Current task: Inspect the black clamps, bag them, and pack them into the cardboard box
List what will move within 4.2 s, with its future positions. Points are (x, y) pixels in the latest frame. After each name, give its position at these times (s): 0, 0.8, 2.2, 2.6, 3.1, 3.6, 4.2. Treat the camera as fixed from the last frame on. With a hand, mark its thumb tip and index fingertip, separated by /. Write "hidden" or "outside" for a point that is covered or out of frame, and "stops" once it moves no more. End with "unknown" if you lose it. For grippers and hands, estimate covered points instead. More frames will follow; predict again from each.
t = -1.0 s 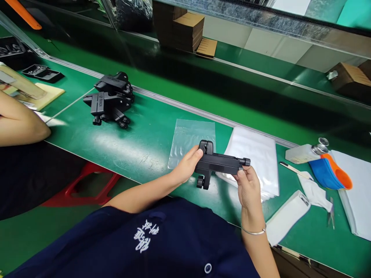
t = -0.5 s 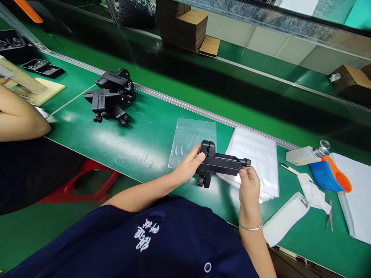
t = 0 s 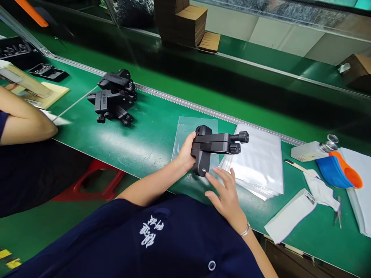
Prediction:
black clamp: (211, 145) (231, 174) (205, 166) (200, 156) (210, 159) (210, 159) (200, 153)
white label backing strip: (290, 216) (290, 216) (290, 216) (289, 218) (279, 218) (262, 214) (285, 219)
small barcode sticker: (309, 198) (309, 198) (309, 198) (312, 203) (286, 201) hidden hidden
left hand: (196, 128)/(206, 137) (227, 161)/(231, 148) (205, 145)/(211, 149) (202, 141)/(198, 133) (282, 204)/(285, 187) (279, 204)/(276, 197) (199, 143)/(203, 137)
right hand: (206, 191)/(207, 176) (239, 171)/(226, 163) (266, 186)/(270, 170) (310, 208)/(306, 215) (283, 211)/(278, 213) (299, 220)/(300, 214) (306, 188)/(323, 186)

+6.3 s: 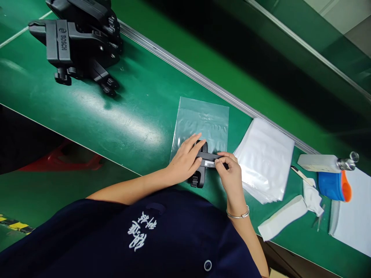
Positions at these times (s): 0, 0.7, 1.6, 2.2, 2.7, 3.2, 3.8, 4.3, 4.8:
black clamp: (207, 159) (215, 164) (254, 192) (256, 202) (262, 214) (261, 216) (270, 211) (286, 216) (294, 217)
clear plastic bag: (201, 131) (201, 131) (201, 133) (208, 140) (219, 152) (219, 152) (198, 145) (204, 136) (207, 137)
small barcode sticker: (210, 164) hidden (238, 188) (247, 178) (244, 197) (239, 202) (256, 184) hidden hidden
left hand: (199, 158)/(208, 145) (205, 174)/(213, 166) (193, 157)/(198, 152) unknown
right hand: (217, 160)/(217, 167) (222, 169)/(221, 156) (247, 198)/(275, 199) (264, 197)/(274, 181) (252, 215)/(286, 219) (245, 212)/(276, 221) (275, 208)/(292, 197) (297, 210)/(287, 187) (288, 202)/(278, 185)

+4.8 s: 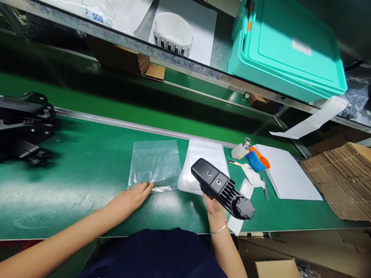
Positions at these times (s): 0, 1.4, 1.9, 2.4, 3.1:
black clamp: (220, 188) (181, 175) (164, 165) (148, 204) (161, 201)
clear plastic bag: (154, 164) (150, 158) (154, 163) (171, 211) (163, 199)
left hand: (135, 195)/(153, 185) (154, 182)/(161, 178) (176, 188)/(186, 181) (151, 206)/(165, 191) (164, 205)/(169, 179)
right hand: (222, 182)/(215, 175) (187, 180)/(192, 174) (172, 181)/(174, 175) (162, 210)/(150, 207) (161, 194)/(165, 183)

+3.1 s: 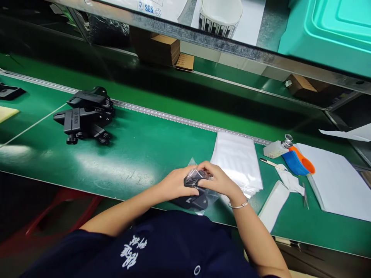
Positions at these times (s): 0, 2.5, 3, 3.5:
black clamp: (194, 189) outside outside outside
clear plastic bag: (197, 188) outside outside outside
left hand: (197, 193)/(200, 170) outside outside (275, 274)/outside

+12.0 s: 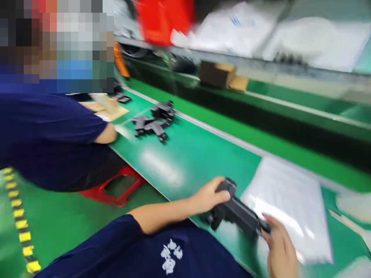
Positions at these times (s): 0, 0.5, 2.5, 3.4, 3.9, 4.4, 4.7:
black clamp: (238, 210) (238, 201) (243, 200) (247, 209) (259, 208) (257, 208) (255, 206)
left hand: (231, 193)/(229, 183) (233, 196)/(229, 180) (238, 179)/(235, 181) (242, 192)/(239, 183) (242, 214)/(251, 180) (239, 213)/(249, 179) (239, 212)/(247, 180)
right hand: (271, 218)/(262, 213) (265, 207)/(259, 214) (312, 240)/(301, 231) (275, 223)/(270, 215) (279, 229)/(278, 209) (272, 230)/(283, 212) (270, 228)/(279, 208)

